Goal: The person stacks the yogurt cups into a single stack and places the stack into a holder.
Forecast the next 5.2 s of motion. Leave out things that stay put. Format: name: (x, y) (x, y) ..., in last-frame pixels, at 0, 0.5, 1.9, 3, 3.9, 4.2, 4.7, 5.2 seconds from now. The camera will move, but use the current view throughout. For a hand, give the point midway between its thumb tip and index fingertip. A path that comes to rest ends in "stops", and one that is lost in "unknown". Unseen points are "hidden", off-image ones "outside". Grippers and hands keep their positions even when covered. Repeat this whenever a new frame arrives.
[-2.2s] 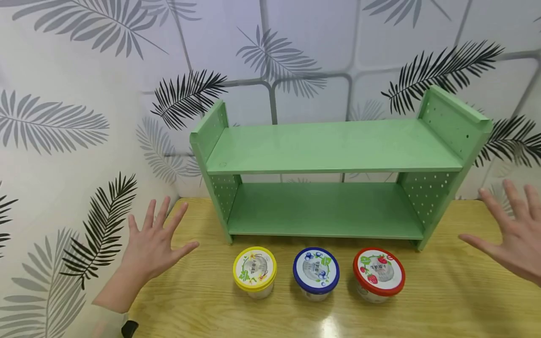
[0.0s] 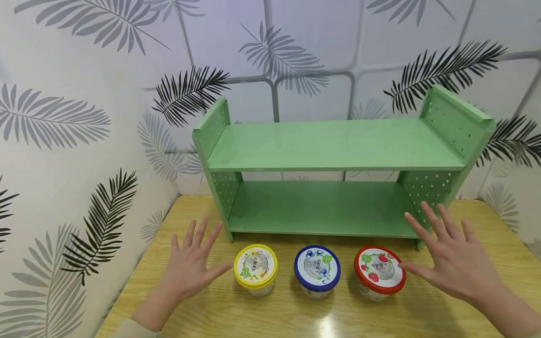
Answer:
yogurt cup with yellow lid: (256, 269) (256, 269) (256, 269) (256, 269) (256, 269) (256, 269) (254, 268) (253, 252)
left hand: (232, 237) (238, 242) (250, 255) (252, 254) (255, 257) (255, 257) (254, 255) (254, 240)

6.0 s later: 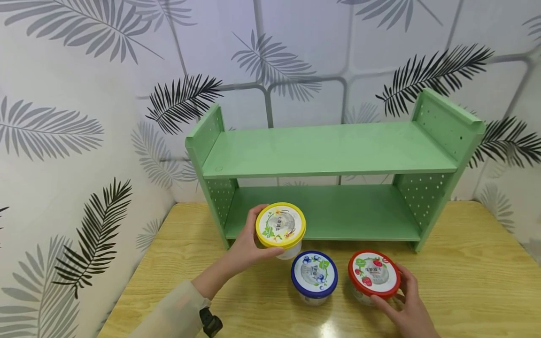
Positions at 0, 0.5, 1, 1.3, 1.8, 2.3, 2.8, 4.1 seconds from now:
yogurt cup with yellow lid: (281, 230) (306, 221) (335, 221) (346, 227) (363, 237) (374, 249) (378, 255) (378, 256)
left hand: (278, 222) (301, 212) (324, 211) (336, 216) (350, 224) (361, 235) (364, 239) (317, 240)

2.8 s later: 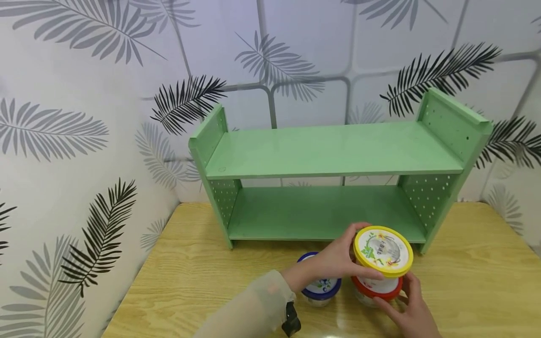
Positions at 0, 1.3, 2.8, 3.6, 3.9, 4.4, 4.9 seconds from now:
yogurt cup with blue lid: (320, 281) (320, 281) (317, 279) (313, 269) (308, 251) (314, 222) (333, 203)
left hand: (368, 241) (320, 241) (313, 264) (308, 254) (303, 236) (309, 209) (325, 190)

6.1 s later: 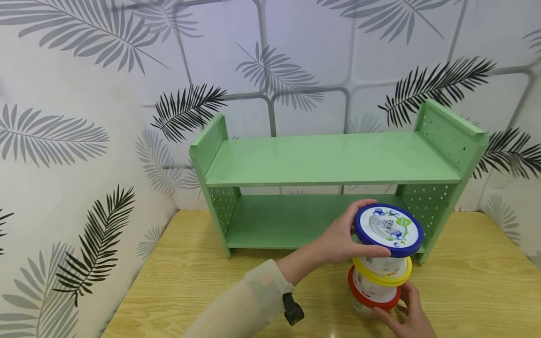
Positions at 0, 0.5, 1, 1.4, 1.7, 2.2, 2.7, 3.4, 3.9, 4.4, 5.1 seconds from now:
left hand: (374, 220) (377, 221) (349, 213) (306, 191) (266, 168) (210, 141) (201, 144) (207, 150) stops

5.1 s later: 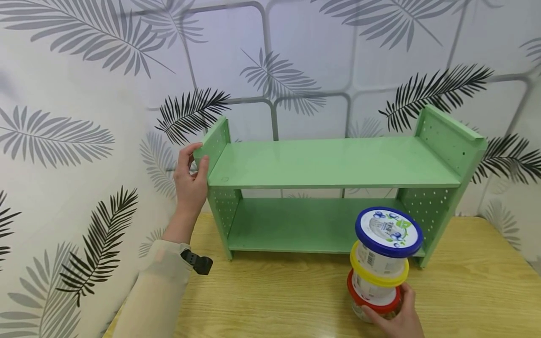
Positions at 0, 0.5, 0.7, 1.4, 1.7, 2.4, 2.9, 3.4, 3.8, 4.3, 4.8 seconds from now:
yogurt cup with yellow lid: (379, 270) (379, 270) (379, 270) (392, 244) (395, 231) (396, 201) (393, 183) (396, 161) (398, 143) (393, 129) (384, 123)
yogurt cup with blue lid: (388, 241) (388, 241) (388, 241) (408, 208) (410, 192) (411, 155) (406, 133) (413, 104) (414, 82) (405, 63) (395, 61)
yogurt cup with red lid: (374, 294) (376, 292) (379, 289) (385, 272) (386, 261) (387, 237) (386, 222) (388, 203) (389, 189) (386, 177) (378, 169)
right hand: (371, 279) (374, 277) (376, 273) (382, 256) (384, 246) (385, 222) (385, 206) (385, 188) (387, 173) (386, 159) (378, 153)

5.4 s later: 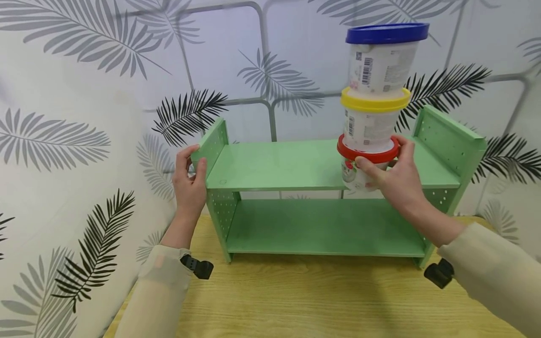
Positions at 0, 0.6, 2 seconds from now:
yogurt cup with yellow lid: (374, 118) (367, 114) (360, 109)
yogurt cup with blue lid: (385, 59) (376, 57) (368, 55)
yogurt cup with red lid: (368, 162) (361, 157) (354, 150)

